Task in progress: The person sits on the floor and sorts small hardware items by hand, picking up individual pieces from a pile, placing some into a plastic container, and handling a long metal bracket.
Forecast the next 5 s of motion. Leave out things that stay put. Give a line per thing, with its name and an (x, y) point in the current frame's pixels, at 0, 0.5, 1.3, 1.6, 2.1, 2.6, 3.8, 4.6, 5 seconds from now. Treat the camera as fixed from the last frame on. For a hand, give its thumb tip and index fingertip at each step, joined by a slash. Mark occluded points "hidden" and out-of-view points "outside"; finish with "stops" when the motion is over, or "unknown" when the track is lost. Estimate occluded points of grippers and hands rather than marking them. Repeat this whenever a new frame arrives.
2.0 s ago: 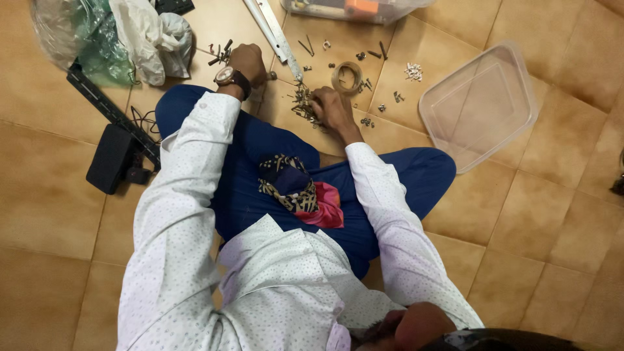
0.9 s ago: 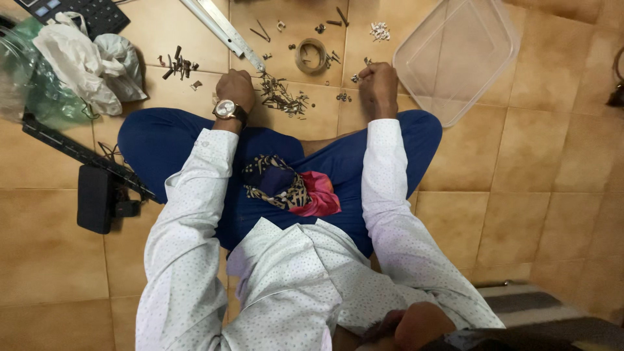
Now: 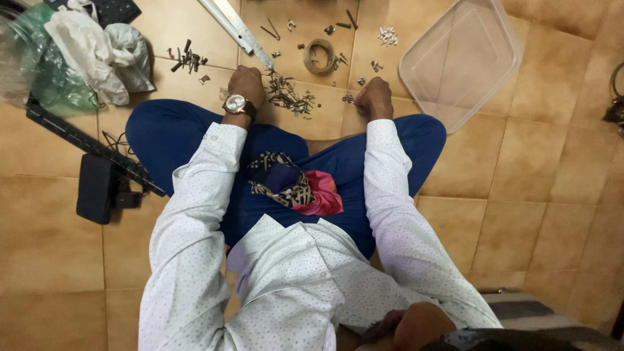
small dark screw: hidden hidden hidden hidden hidden (309, 80) (290, 79) (289, 96) hidden
left hand: (253, 78)/(253, 79) (253, 78)/(255, 77) (252, 74)/(252, 76) (254, 74)/(255, 74) (255, 71)/(257, 73) (273, 78)/(270, 74) (287, 77)/(286, 72) (290, 97)/(291, 92) (240, 56)/(239, 46)
right hand: (363, 107)/(365, 104) (352, 87)/(359, 88) (310, 98)/(311, 93) (309, 97)/(311, 94) (321, 83)/(327, 84) (312, 78)/(307, 74) (296, 84)/(295, 78) (295, 100)/(297, 95) (294, 86)/(302, 87)

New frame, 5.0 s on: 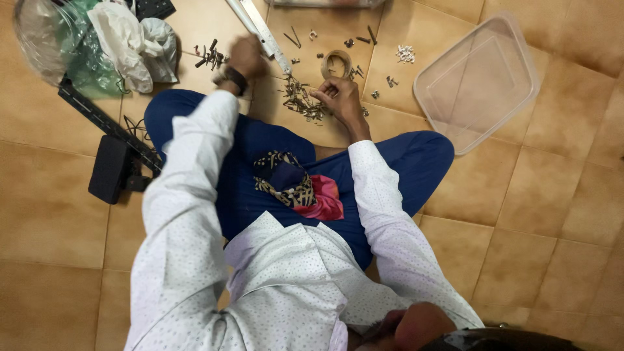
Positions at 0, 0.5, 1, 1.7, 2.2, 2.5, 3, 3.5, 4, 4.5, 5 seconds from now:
silver bolt: hidden hidden hidden hidden (313, 85) (310, 88) (313, 87) (319, 85) (299, 64) (293, 71) hidden
left hand: (262, 60)/(262, 51) (213, 31)/(213, 28) (218, 32)/(217, 30) (285, 78)/(282, 75) (311, 86)/(313, 84) (310, 81)/(316, 86) (313, 87)/(322, 90) (318, 88)/(315, 88) (288, 66)/(292, 60) (293, 72)/(300, 64) (282, 74)/(279, 71)
right hand: (312, 93)/(320, 94) (326, 94)/(328, 93) (325, 100)/(323, 95) (322, 104)/(322, 97) (315, 87)/(320, 74) (312, 89)/(321, 73) (315, 90)/(322, 80) (318, 88)/(313, 75) (313, 93)/(313, 86) (455, 51)/(463, 44) (399, 66)/(400, 61)

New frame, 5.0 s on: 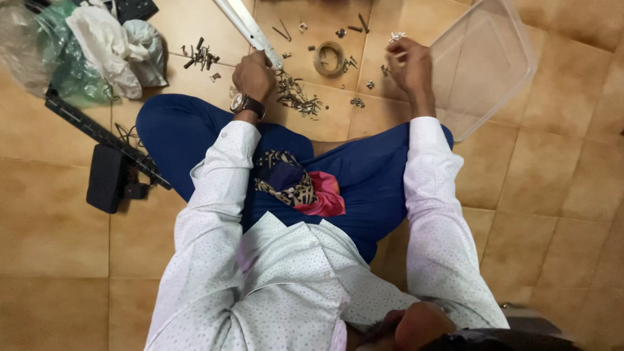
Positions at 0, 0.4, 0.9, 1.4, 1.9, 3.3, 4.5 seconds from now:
left hand: (271, 68)/(268, 66) (267, 67)/(264, 62) (273, 71)/(270, 68) (275, 74)/(271, 70) (267, 72)/(267, 69) (285, 81)/(280, 76) (283, 81)/(281, 77)
right hand: (390, 55)/(390, 49) (334, 73)/(332, 65) (381, 49)/(384, 46) (357, 56)/(357, 51) (362, 50)/(362, 43) (320, 85)/(322, 78) (308, 101)/(305, 95)

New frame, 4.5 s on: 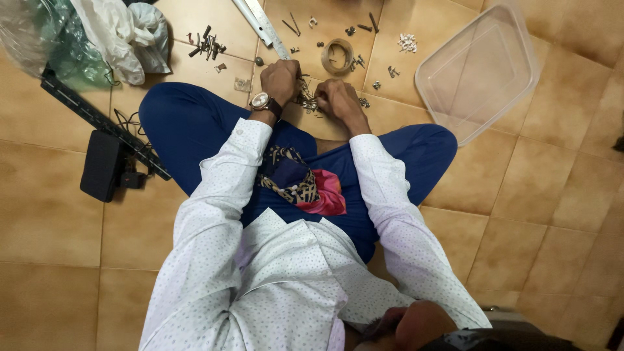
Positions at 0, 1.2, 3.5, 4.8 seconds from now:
left hand: (297, 78)/(295, 74) (315, 68)/(316, 61) unknown
right hand: (321, 100)/(319, 94) (367, 58)/(367, 55) (376, 59)/(379, 57) (325, 99)/(324, 92)

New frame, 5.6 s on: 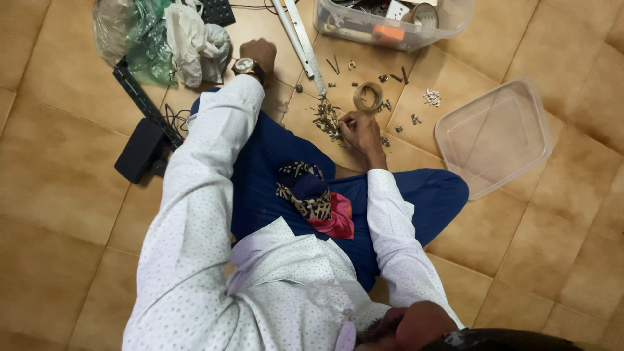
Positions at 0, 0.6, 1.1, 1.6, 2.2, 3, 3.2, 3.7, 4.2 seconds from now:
small metal bolt: (338, 122) (376, 106) (414, 128) (461, 130) (471, 140) (461, 133) (457, 137) (442, 140) (443, 146)
small metal nut: hidden hidden (400, 120) (445, 136) (444, 142) (439, 147) (439, 144) (434, 148) hidden
left hand: (269, 56)/(270, 53) (313, 76)/(310, 72) (393, 118)/(391, 108) (440, 129)/(444, 117) (439, 133)/(449, 128) (437, 141)/(442, 135) (436, 140)/(439, 134) (433, 139)/(436, 137) (435, 148)/(435, 148)
right hand: (342, 123)/(344, 121) (381, 103)/(380, 102) (420, 134)/(424, 122) (472, 133)/(481, 122) (481, 140)/(487, 134) (468, 139)/(474, 125) (462, 141)/(470, 125) (444, 151)/(460, 135) (445, 157)/(454, 141)

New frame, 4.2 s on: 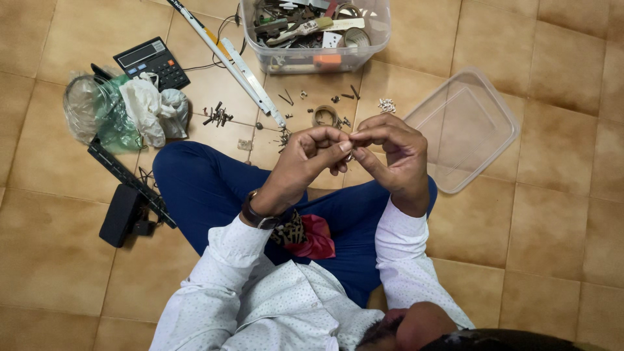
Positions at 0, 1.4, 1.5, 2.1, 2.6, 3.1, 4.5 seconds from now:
small metal bolt: (351, 142) (349, 140) (350, 139) (339, 133) (341, 131) (341, 138) (342, 128)
left hand: (346, 146)/(350, 147) (344, 146)/(345, 136) (344, 146)/(345, 136) (337, 140)/(334, 127) stops
right hand: (354, 151)/(355, 135) (357, 138)/(357, 131) (357, 136)/(358, 129) (346, 135)/(345, 127) (345, 132)/(348, 127) (345, 139)/(344, 132) (342, 134)/(342, 127)

